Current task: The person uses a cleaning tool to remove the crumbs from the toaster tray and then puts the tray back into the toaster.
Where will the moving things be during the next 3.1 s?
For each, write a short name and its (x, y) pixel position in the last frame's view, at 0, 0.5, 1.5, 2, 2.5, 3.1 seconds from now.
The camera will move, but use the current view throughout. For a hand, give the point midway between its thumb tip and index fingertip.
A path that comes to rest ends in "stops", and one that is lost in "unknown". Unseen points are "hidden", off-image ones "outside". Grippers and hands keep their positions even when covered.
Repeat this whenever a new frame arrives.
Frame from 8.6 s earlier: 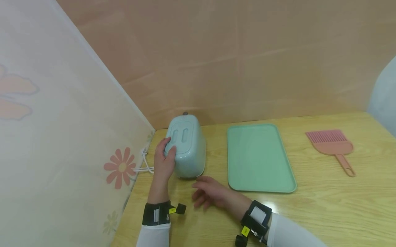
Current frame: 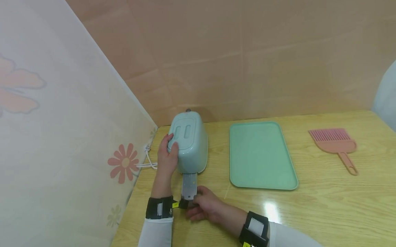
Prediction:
metal toaster crumb tray: (189, 187) (190, 188) (191, 193) (192, 194) (193, 196) (198, 192)
right hand: (193, 200) (193, 204) (196, 210) (197, 214) (200, 216) (206, 212)

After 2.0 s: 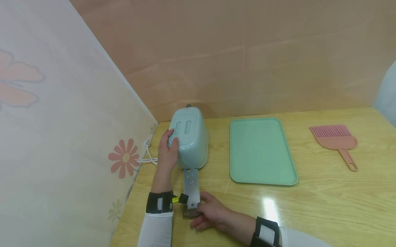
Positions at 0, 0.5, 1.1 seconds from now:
right hand: (197, 209) (200, 211) (206, 207)

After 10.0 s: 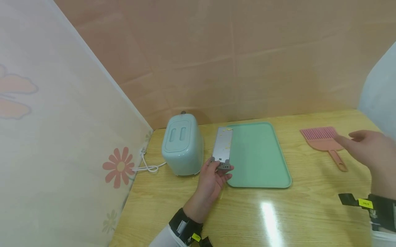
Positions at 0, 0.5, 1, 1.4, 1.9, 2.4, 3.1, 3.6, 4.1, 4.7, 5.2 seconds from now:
metal toaster crumb tray: (223, 148) (222, 148) (223, 148) (224, 148) (226, 148) (226, 148) (228, 149) (230, 149) (230, 151) (230, 153) (234, 157)
pink hand brush: (325, 143) (325, 143) (325, 143) (325, 143) (326, 143) (325, 143) (326, 142) (328, 140) (329, 138) (339, 127) (352, 114)
left hand: (224, 159) (224, 159) (223, 159) (223, 160) (222, 158) (222, 157) (218, 157) (216, 155) (216, 155) (213, 155) (217, 156)
right hand: (355, 137) (349, 157) (344, 163) (345, 163) (343, 160) (345, 158) (347, 158) unknown

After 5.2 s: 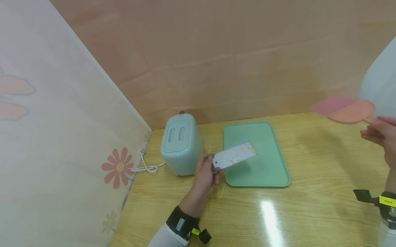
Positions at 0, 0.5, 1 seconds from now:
pink hand brush: (350, 112) (339, 113) (294, 126)
right hand: (381, 117) (381, 113) (332, 118)

